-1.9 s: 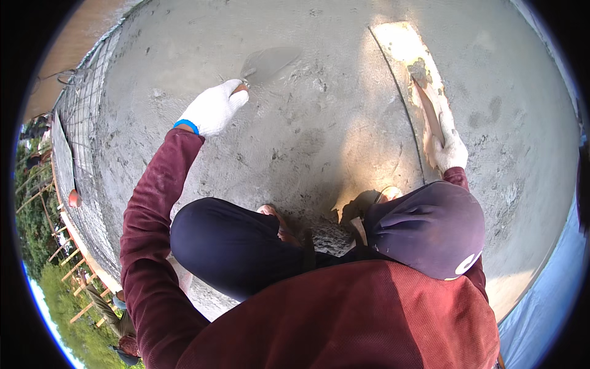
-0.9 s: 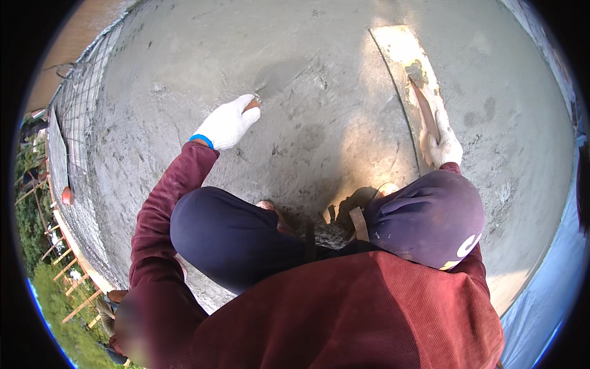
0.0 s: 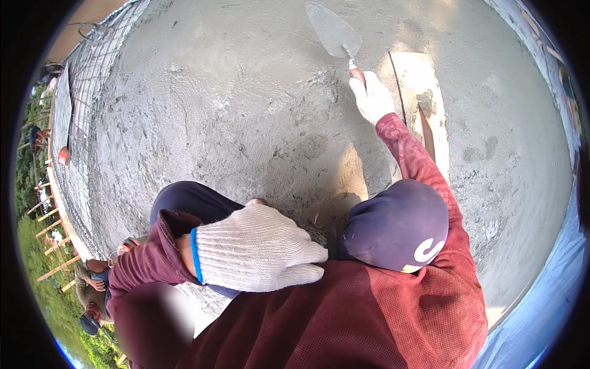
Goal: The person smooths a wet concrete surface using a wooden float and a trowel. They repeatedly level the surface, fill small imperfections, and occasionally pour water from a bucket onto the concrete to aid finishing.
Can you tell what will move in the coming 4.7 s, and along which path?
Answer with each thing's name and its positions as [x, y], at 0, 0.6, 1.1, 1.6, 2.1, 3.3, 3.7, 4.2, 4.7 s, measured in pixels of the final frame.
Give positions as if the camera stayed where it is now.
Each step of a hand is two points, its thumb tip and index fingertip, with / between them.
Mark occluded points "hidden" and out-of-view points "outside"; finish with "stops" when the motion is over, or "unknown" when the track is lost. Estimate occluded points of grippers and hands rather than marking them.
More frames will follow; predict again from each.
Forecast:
steel trowel with wooden handle: [345, 50] [350, 55] [344, 48] [330, 72] [249, 104] [198, 92] [198, 75] [167, 95] [240, 62]
long wooden float: [424, 120] [424, 120] [424, 120] [424, 120] [424, 120] [400, 106] [349, 104] [442, 124] [348, 81]
left hand: [316, 263]/[323, 242] [287, 260]/[288, 249] [281, 259]/[282, 250] [286, 257]/[287, 244] [279, 124]/[296, 123] [175, 122]/[204, 77] [169, 118]/[192, 78] [146, 116]/[170, 93] [216, 68]/[245, 66]
right hand: [352, 80]/[362, 81] [345, 83]/[357, 83] [346, 88]/[358, 82] [338, 103]/[349, 95] [286, 144]/[274, 130] [443, 117]/[435, 98] [380, 112]/[369, 90] [464, 149]/[467, 128] [364, 102]/[344, 82]

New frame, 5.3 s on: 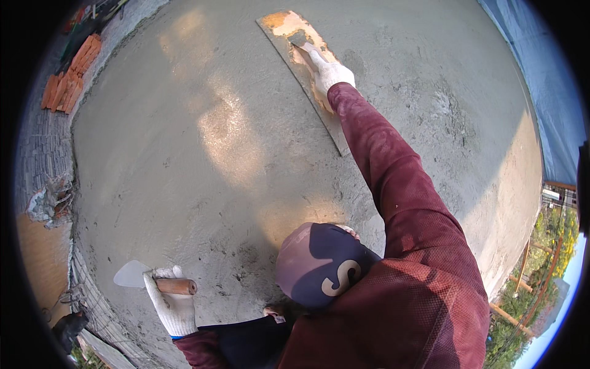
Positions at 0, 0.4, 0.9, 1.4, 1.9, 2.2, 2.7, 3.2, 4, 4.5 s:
steel trowel with wooden handle: [147, 279] [149, 269] [136, 205] [168, 205] [148, 260] [128, 305] [144, 321] [140, 332] [144, 346] [136, 336]
long wooden float: [313, 74] [400, 132] [360, 93] [442, 183] [327, 87] [235, 141] [229, 228] [268, 183] [293, 112] [291, 156]
left hand: [145, 278]/[153, 273] [148, 270]/[155, 264] [128, 207]/[139, 201] [165, 212]/[176, 207] [155, 270]/[169, 257] [137, 311]/[144, 295] [145, 329]/[159, 314] [140, 336]/[146, 321] [145, 347]/[144, 333] [131, 342]/[130, 308]
right hand: [319, 72]/[310, 47] [399, 145]/[410, 118] [360, 104]/[359, 78] [443, 184]/[460, 174] [332, 85]/[334, 61] [255, 133]/[230, 117] [261, 209]/[246, 204] [292, 170]/[270, 170] [288, 137]/[278, 117] [182, 219]/[173, 176]

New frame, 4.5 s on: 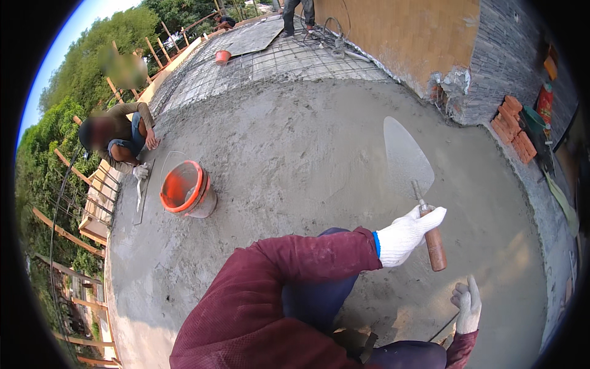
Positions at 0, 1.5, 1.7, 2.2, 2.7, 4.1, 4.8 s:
steel trowel with wooden handle: [419, 194] [464, 261] [465, 261] [469, 269] [463, 166] [458, 237] [453, 203]
long wooden float: [447, 338] [447, 338] [447, 338] [447, 338] [447, 338] outside [456, 303]
orange plastic bucket: [184, 188] [180, 146] [210, 136] [264, 140] [302, 165] stops
left hand: [443, 209]/[439, 210] [165, 100]/[167, 109] [193, 96]/[195, 101] [237, 136]/[229, 139] [453, 171]/[453, 184] [456, 246]/[449, 249] [450, 206]/[450, 210]
right hand: [467, 294]/[471, 278] [455, 272]/[459, 275] [458, 273]/[462, 275] [460, 280]/[463, 280] [440, 184]/[463, 179] outside [454, 306]/[470, 299]

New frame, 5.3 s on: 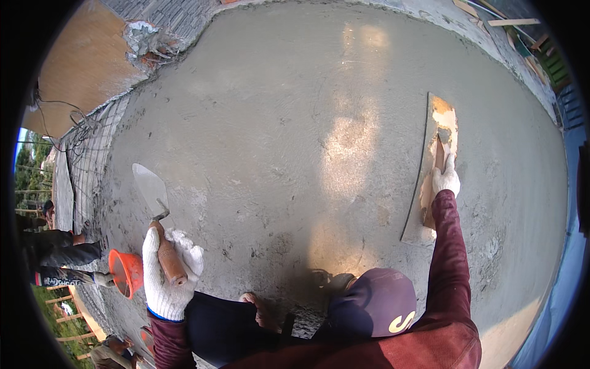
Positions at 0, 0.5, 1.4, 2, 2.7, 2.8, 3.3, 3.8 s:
steel trowel with wooden handle: [159, 216] [144, 230] [149, 225] [143, 230] [130, 235] [129, 244] [125, 237] [132, 235]
long wooden float: [435, 166] [318, 114] [320, 152] [282, 226] [255, 235] [277, 237] [248, 218] [409, 204]
left hand: [154, 235]/[165, 225] [137, 267]/[146, 243] [136, 261]/[150, 232] [135, 243]/[146, 221] [119, 275]/[129, 247] [116, 272]/[128, 247] [116, 255]/[130, 236] [121, 255]/[138, 235]
right hand: [437, 170]/[452, 153] [322, 114]/[316, 90] [325, 155]/[320, 131] [298, 239]/[276, 233] [262, 248]/[233, 243] [297, 246]/[267, 244] [250, 226]/[224, 222] [429, 228]/[421, 210]

